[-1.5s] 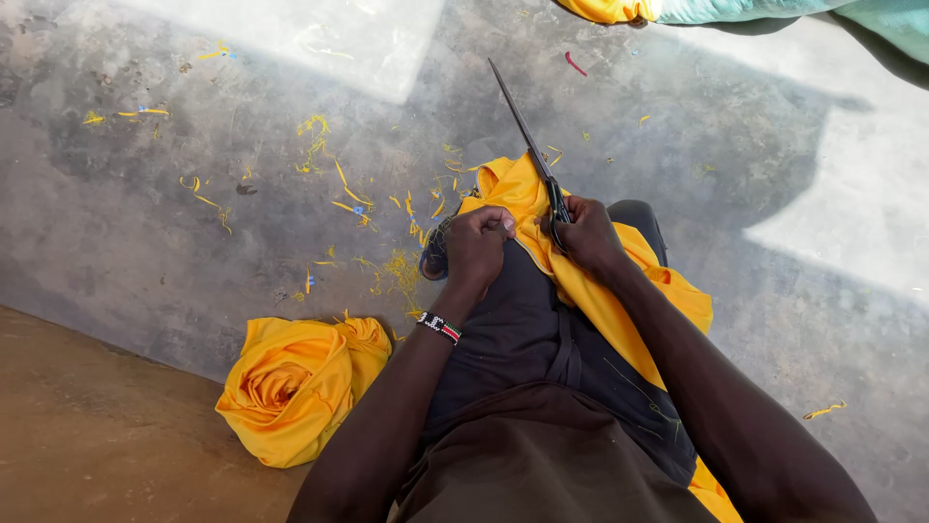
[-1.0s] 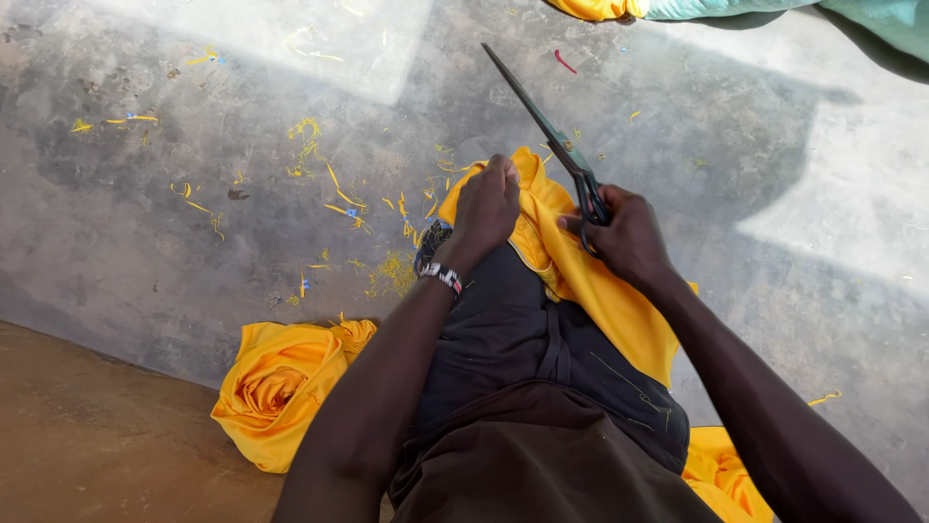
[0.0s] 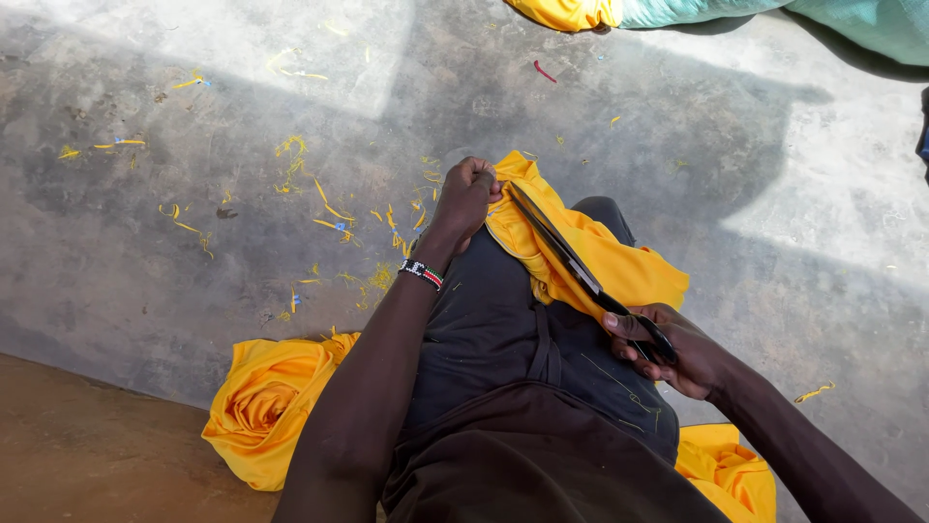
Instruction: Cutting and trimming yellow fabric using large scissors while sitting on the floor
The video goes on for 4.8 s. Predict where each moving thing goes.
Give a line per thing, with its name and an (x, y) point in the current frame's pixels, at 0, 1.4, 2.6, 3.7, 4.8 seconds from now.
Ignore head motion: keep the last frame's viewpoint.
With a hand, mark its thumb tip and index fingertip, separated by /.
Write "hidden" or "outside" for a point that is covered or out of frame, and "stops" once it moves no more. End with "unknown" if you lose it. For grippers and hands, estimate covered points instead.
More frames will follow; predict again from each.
large black-handled scissors: (588, 283) (529, 179) (556, 179) (553, 183) (610, 266)
yellow garment with blue tabs: (581, 250) (536, 230) (544, 239) (544, 243) (567, 238)
left hand: (488, 174)/(497, 180) (472, 188)/(461, 172) (503, 223)/(486, 202) (469, 236)/(489, 203) (487, 235)/(505, 224)
right hand: (610, 321)/(620, 341) (524, 252)/(540, 248) (573, 249)/(581, 239) (578, 254)/(581, 239) (646, 328)/(678, 324)

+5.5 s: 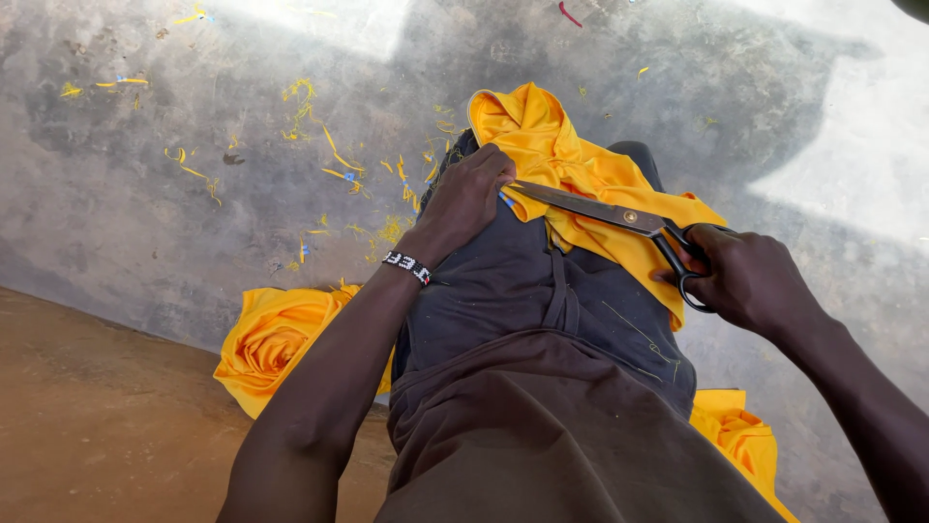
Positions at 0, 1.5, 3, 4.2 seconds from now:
large black-handled scissors: (624, 218) (608, 199) (553, 80) (534, 113)
yellow garment with blue tabs: (585, 189) (576, 182) (559, 209) (557, 222)
left hand: (505, 178)/(505, 178) (493, 175)/(492, 171) (502, 184)/(518, 151) (481, 180)/(491, 184)
right hand: (662, 280)/(699, 271) (654, 253)/(684, 224) (531, 168)/(553, 166) (520, 186)/(539, 188)

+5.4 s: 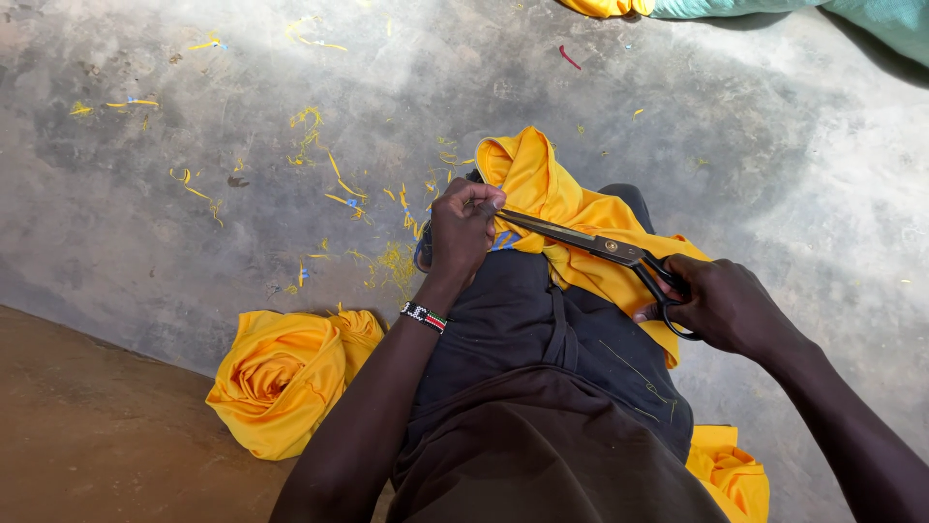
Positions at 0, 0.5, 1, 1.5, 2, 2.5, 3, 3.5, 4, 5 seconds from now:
large black-handled scissors: (605, 247) (619, 234) (614, 238) (601, 201) (508, 149) (577, 204) (584, 258) (569, 253) (563, 251) (570, 258)
yellow garment with blue tabs: (578, 232) (581, 237) (576, 237) (580, 230) (617, 238) (574, 224) (568, 219) stops
left hand: (501, 203)/(500, 204) (414, 170)/(441, 204) (491, 216)/(492, 215) (425, 201)/(418, 167) (498, 203)/(516, 224) (506, 210)/(467, 174) (504, 224)/(467, 169) (511, 227)/(465, 165) (502, 217)/(483, 181) (506, 225)/(490, 186)
right hand: (642, 319)/(683, 305) (656, 302)/(690, 286) (675, 301)/(688, 282) (630, 273)/(663, 258) (514, 235)/(533, 224) (581, 276)/(610, 270) (599, 336)/(635, 325) (570, 331)/(610, 308) (573, 330)/(614, 318) (577, 338)/(623, 320)

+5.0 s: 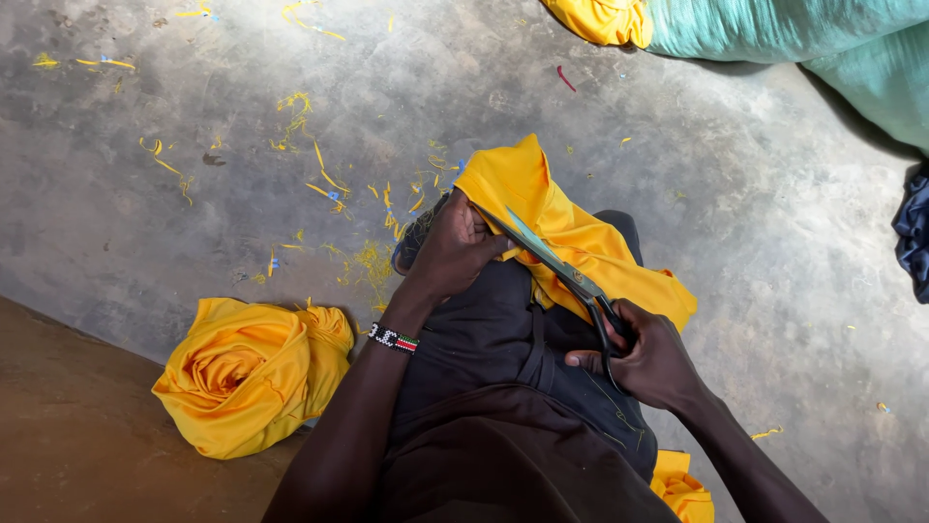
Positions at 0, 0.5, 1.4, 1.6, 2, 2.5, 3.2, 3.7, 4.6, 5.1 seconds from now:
large black-handled scissors: (572, 279) (569, 270) (561, 270) (561, 269) (568, 274) (568, 266) (573, 270) (576, 272) (629, 220) (622, 229)
yellow garment with blue tabs: (573, 240) (580, 243) (579, 242) (580, 241) (581, 240) (585, 239) (588, 244) (590, 245) (567, 252) (566, 258)
left hand: (515, 238)/(503, 198) (512, 230)/(506, 205) (510, 233)/(502, 196) (522, 246)/(506, 195) (514, 221)/(508, 193) (535, 240)/(507, 174) (533, 234)/(523, 203) (541, 248)/(508, 181) (493, 182)/(507, 166) (534, 199)/(545, 177)
right hand: (571, 358)/(618, 345) (567, 348)/(608, 345) (557, 355)/(599, 345) (550, 351)/(593, 335) (564, 355)/(607, 350) (565, 347)/(604, 345) (573, 348)/(610, 347) (568, 355)/(611, 348) (599, 290)/(626, 293) (595, 296)/(613, 294)

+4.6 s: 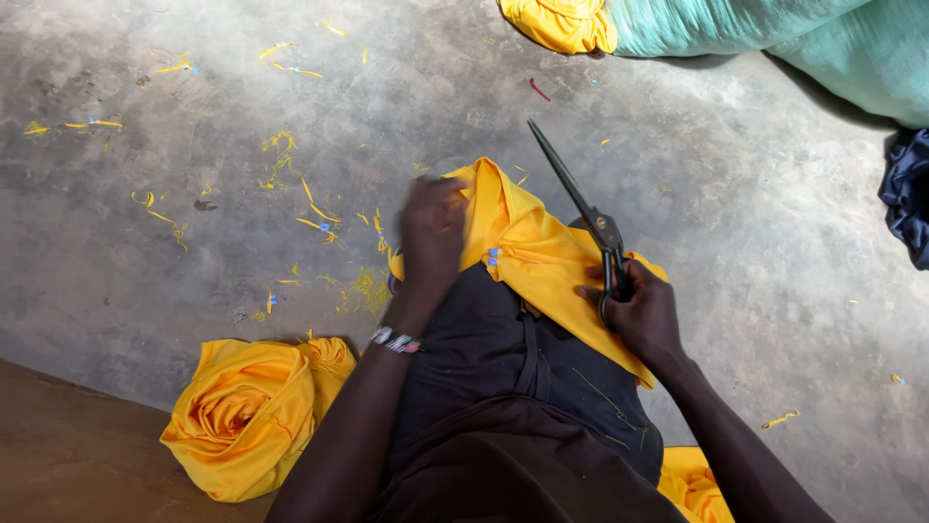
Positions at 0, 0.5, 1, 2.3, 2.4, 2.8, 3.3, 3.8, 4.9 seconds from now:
large black-handled scissors: (595, 221) (590, 230) (581, 231) (580, 255) (596, 248) (588, 217) (601, 190) (568, 149) (573, 203)
yellow garment with blue tabs: (540, 259) (545, 264) (539, 262) (539, 271) (542, 273) (547, 270) (538, 260) (557, 248) (547, 293)
left hand: (457, 199)/(467, 182) (503, 210)/(511, 188) (474, 202)/(482, 209) (420, 192)/(427, 193) (434, 197)/(438, 190) (457, 203)/(464, 195) (416, 216)/(354, 195) (592, 290)/(586, 280) (533, 244)/(528, 218)
right hand: (575, 293)/(602, 292) (572, 298)/(590, 295) (569, 296)/(593, 295) (630, 318)/(638, 295) (629, 308)/(660, 300) (664, 279)/(674, 245) (607, 272)/(650, 269) (563, 229)/(579, 225) (583, 279)/(587, 270)

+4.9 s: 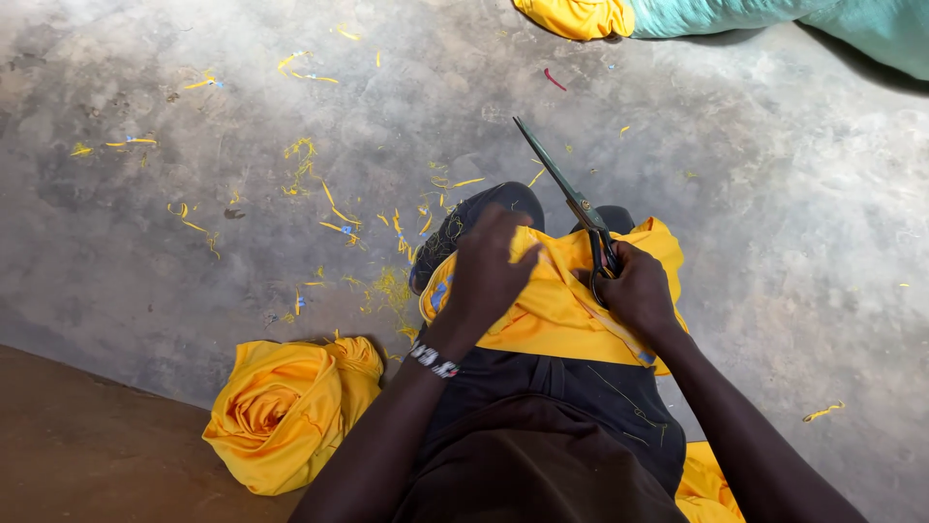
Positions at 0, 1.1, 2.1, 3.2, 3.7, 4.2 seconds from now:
large black-handled scissors: (581, 205) (597, 251) (597, 192) (568, 169) (571, 171) (564, 175)
left hand: (537, 250)/(531, 224) (483, 215)/(484, 217) (437, 202)/(418, 172) (545, 243)/(545, 233) (528, 237)/(536, 229) (539, 244)/(545, 239)
right hand: (594, 281)/(598, 273) (638, 303)/(662, 291) (603, 265)/(628, 263) (562, 240)/(573, 238) (564, 240)/(576, 238) (557, 246)/(569, 245)

